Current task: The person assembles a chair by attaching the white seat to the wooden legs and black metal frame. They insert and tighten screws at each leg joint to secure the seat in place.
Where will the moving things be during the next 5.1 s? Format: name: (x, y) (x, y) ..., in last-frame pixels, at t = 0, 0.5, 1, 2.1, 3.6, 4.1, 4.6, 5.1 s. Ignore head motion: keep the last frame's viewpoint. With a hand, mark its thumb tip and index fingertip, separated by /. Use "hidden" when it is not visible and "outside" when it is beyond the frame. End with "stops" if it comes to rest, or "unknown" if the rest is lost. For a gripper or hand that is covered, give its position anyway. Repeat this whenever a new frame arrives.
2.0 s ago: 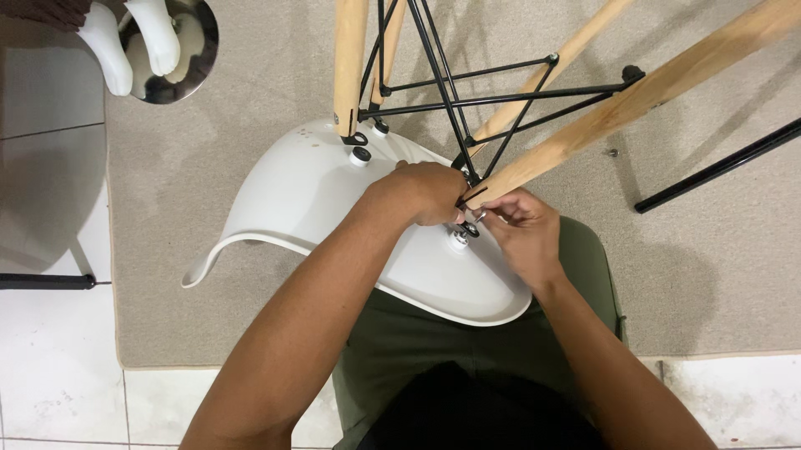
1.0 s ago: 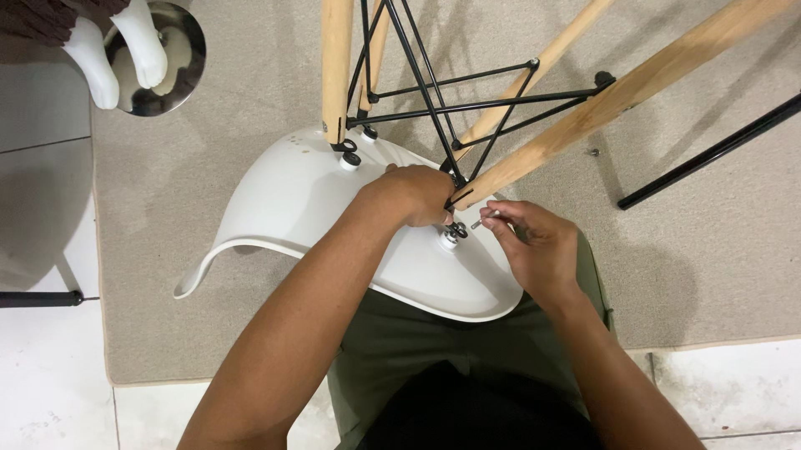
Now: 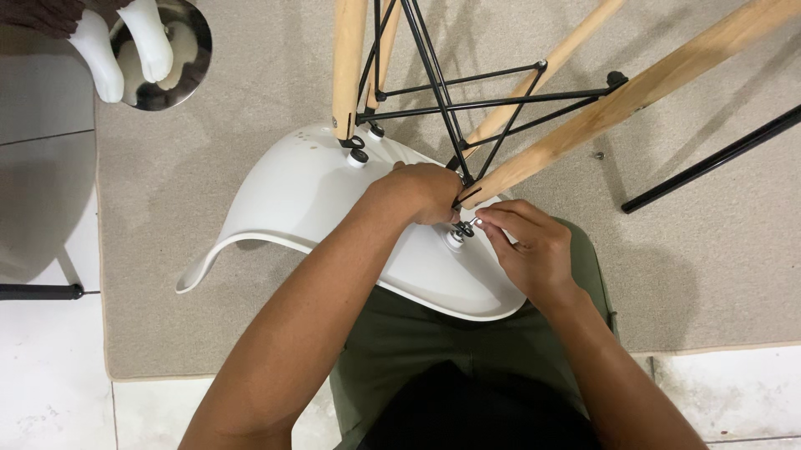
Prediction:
small silver hex key: (477, 222) (462, 216) (470, 225) (473, 217) (499, 217) (500, 220) (488, 213) (480, 213)
right hand: (480, 223)/(478, 212) (468, 223)/(465, 212) (476, 230)/(472, 220) (483, 218)/(477, 212) (504, 218)/(505, 210) (504, 229)/(493, 203) (483, 218)/(481, 205) (480, 213)/(481, 202)

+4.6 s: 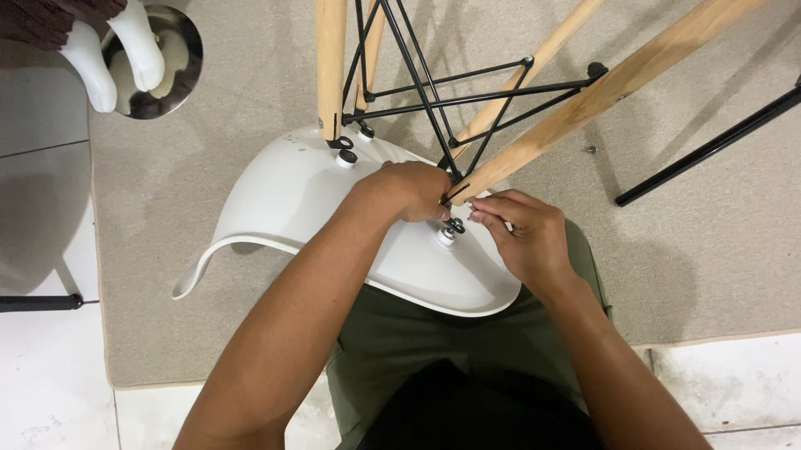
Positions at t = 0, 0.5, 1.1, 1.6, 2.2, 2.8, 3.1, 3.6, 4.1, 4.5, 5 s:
small silver hex key: (477, 210) (469, 211) (456, 211) (451, 212) (463, 219) (468, 215) (464, 216) (480, 208) (502, 217) (492, 211) (466, 211)
right hand: (472, 215)/(470, 202) (470, 210)/(470, 199) (463, 216)/(463, 208) (462, 220)/(455, 206) (468, 243)/(467, 223) (479, 218)/(474, 205) (473, 215)/(466, 204) (478, 205)/(477, 193) (503, 222)/(500, 211) (492, 220)/(491, 206) (472, 211)/(469, 201)

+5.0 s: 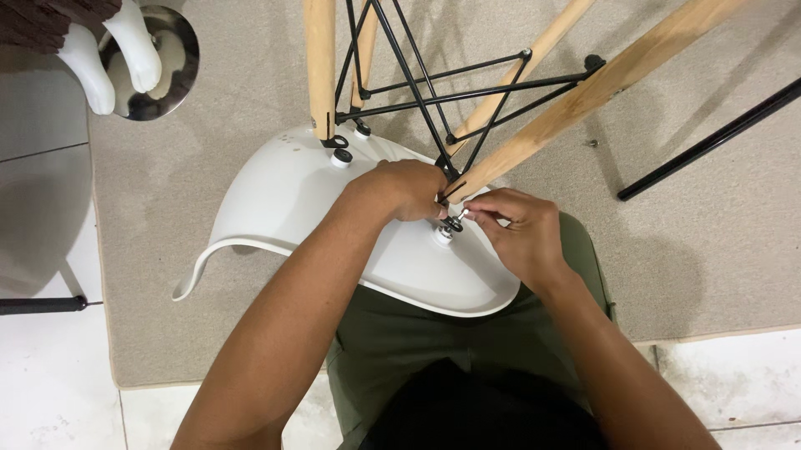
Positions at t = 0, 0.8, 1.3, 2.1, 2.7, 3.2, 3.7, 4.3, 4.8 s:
small silver hex key: (464, 212) (456, 210) (456, 216) (462, 220) (459, 215) (464, 211) (500, 214) (481, 213) (458, 212)
right hand: (470, 213)/(466, 202) (464, 214)/(458, 205) (465, 218)/(459, 208) (467, 236)/(465, 213) (469, 210)/(462, 207) (467, 206)/(468, 201) (496, 217)/(496, 207) (486, 217)/(470, 200) (464, 214)/(463, 208)

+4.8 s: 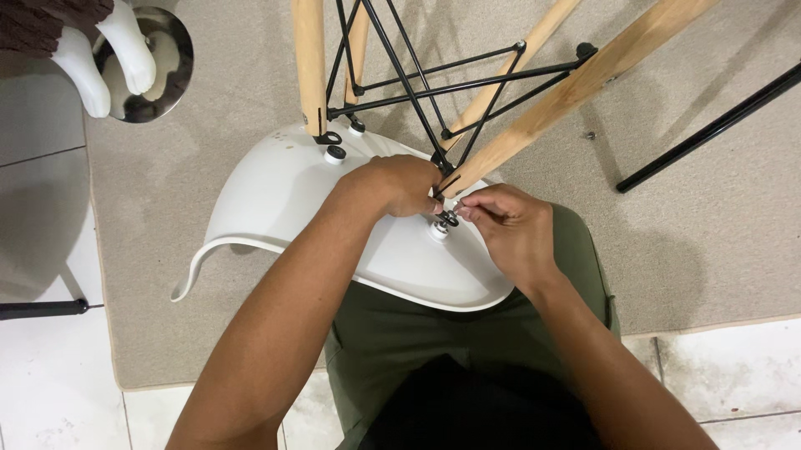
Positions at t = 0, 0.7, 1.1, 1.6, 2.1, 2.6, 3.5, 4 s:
small silver hex key: (458, 207) (451, 207) (449, 206) (447, 209) (459, 214) (458, 210) (461, 208) (473, 236)
right hand: (464, 210)/(463, 203) (463, 207)/(460, 200) (459, 210)/(455, 202) (456, 225)/(451, 203) (467, 232)/(464, 209) (469, 208)/(461, 202) (468, 201)/(467, 185) (472, 227)/(465, 227)

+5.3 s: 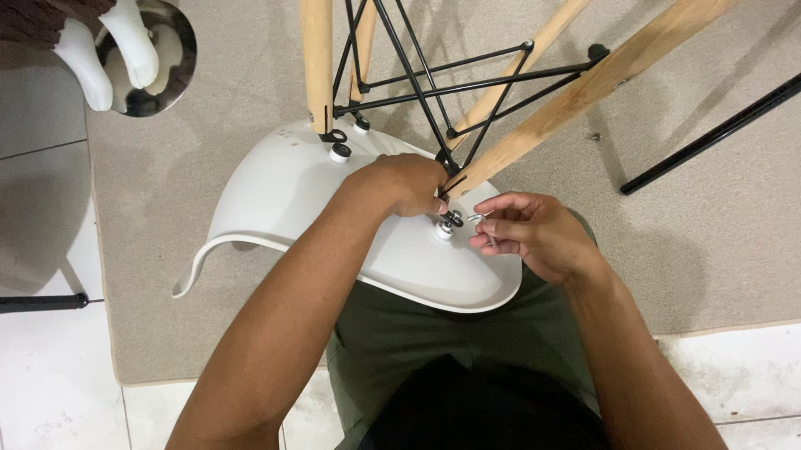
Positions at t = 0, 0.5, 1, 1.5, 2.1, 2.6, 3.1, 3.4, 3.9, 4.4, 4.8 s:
small silver hex key: (481, 222) (488, 205) (463, 205) (457, 208) (455, 214) (442, 218) (467, 218) (494, 220) (469, 200) (462, 201) (463, 201)
right hand: (489, 224)/(480, 214) (493, 209)/(487, 205) (472, 207)/(466, 197) (466, 210)/(461, 196) (464, 210)/(460, 198) (460, 227)/(458, 211) (477, 228)/(472, 216) (502, 208)/(498, 208) (486, 188)/(485, 191) (480, 188)/(477, 189) (474, 191)/(475, 190)

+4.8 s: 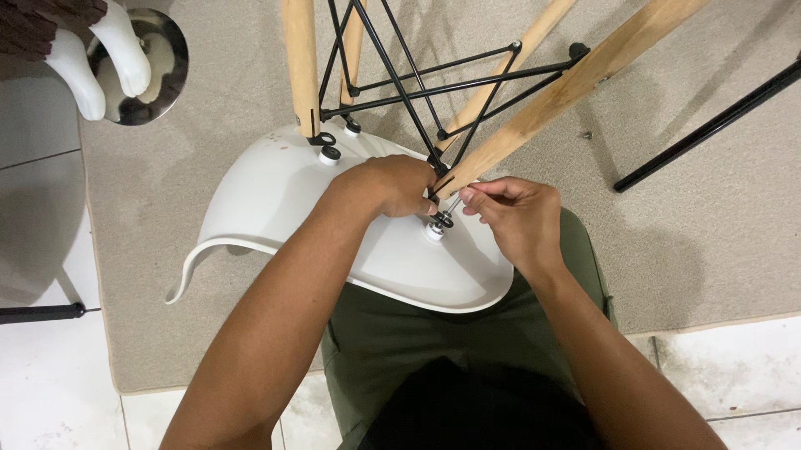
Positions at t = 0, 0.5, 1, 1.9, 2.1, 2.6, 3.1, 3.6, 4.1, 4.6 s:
small silver hex key: (457, 202) (456, 202) (456, 202) (486, 205) (503, 210) (499, 214) (468, 211) (456, 204) (446, 207) (441, 208)
right hand: (467, 192)/(468, 190) (472, 190)/(466, 192) (472, 191)/(466, 192) (498, 184)/(502, 187) (487, 213)/(487, 205) (489, 218)/(489, 207) (472, 207)/(470, 198) (462, 204)/(460, 194) (458, 206)/(451, 198) (436, 222)/(450, 202)

